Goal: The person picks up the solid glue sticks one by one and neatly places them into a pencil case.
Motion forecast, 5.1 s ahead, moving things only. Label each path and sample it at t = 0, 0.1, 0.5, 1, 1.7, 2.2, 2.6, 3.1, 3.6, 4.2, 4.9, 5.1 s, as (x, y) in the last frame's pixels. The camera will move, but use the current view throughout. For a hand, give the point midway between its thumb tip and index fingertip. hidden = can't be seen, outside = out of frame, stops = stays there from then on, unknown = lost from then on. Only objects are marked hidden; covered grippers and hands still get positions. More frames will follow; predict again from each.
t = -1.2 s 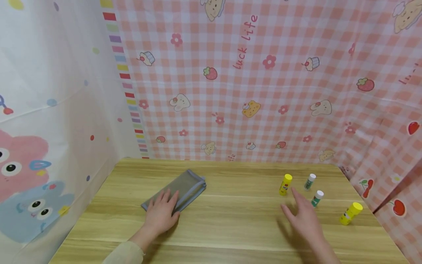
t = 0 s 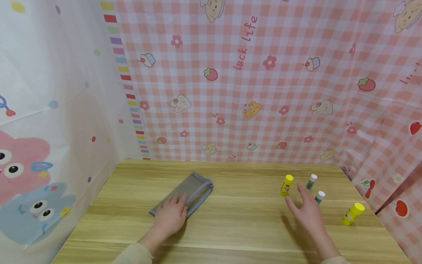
gray mesh pencil case: (185, 197) (186, 197) (192, 197) stops
yellow glue stick: (287, 185) (287, 185) (287, 185) (287, 185) (287, 185) (286, 185) (285, 185) (280, 186) (266, 187) (249, 191) (233, 197) (228, 199)
left hand: (187, 198) (189, 198) (196, 199) (199, 200) unknown
right hand: (288, 188) (288, 187) (288, 185) (288, 183) (286, 180) (284, 179) (283, 178) (279, 178) (268, 179) (252, 182) (236, 186) (231, 188)

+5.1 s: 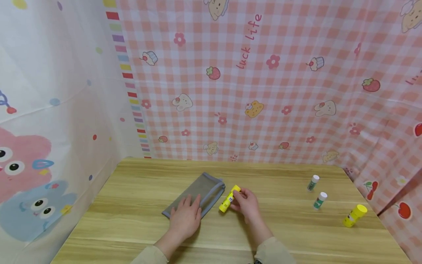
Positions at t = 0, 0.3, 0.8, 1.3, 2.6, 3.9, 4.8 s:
yellow glue stick: (229, 199) (224, 199) (219, 200) (215, 199) (201, 187) stops
right hand: (233, 188) (228, 189) (221, 189) (219, 189) (220, 191) (240, 190) (268, 192)

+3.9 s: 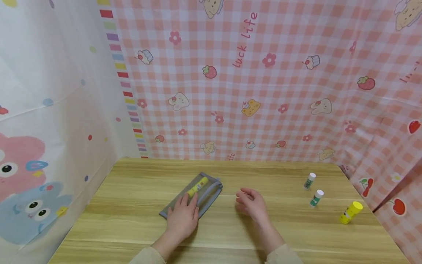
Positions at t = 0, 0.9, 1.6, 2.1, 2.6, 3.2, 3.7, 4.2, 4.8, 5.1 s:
right hand: (238, 189) (265, 191) (283, 190) (301, 193) (320, 194) (345, 192) (357, 195) (352, 200) (348, 202) (346, 203)

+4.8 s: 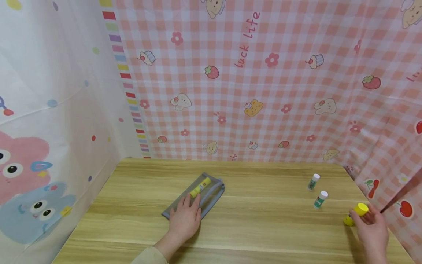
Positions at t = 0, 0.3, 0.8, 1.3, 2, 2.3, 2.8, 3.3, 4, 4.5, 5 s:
yellow glue stick: (355, 214) (355, 214) (355, 215) (354, 214) (355, 207) (354, 202) (351, 194) (342, 190) (310, 187) (290, 189) (273, 194)
right hand: (353, 204) (351, 204) (348, 207) (348, 207) (350, 198) (349, 192) (343, 185) (334, 182) (302, 180) (285, 181) (268, 186)

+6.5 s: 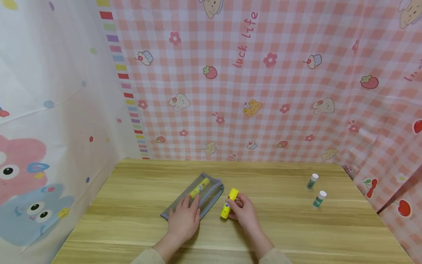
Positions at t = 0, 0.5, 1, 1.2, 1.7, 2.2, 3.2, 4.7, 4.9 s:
yellow glue stick: (229, 203) (225, 204) (220, 203) (219, 202) (216, 200) (214, 199) (202, 191) stops
right hand: (228, 195) (223, 195) (219, 195) (218, 195) (216, 193) (215, 192) (214, 192) (231, 193) (235, 193)

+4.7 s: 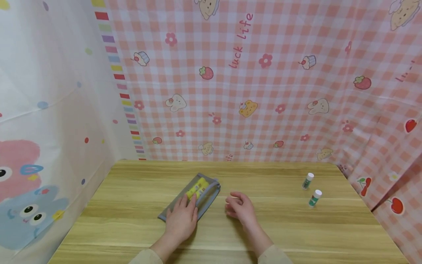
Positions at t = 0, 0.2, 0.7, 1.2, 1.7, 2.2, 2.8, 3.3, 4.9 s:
right hand: (228, 193) (232, 193) (245, 194) (261, 195) (274, 195) (286, 191) (305, 190) (317, 190) (312, 192)

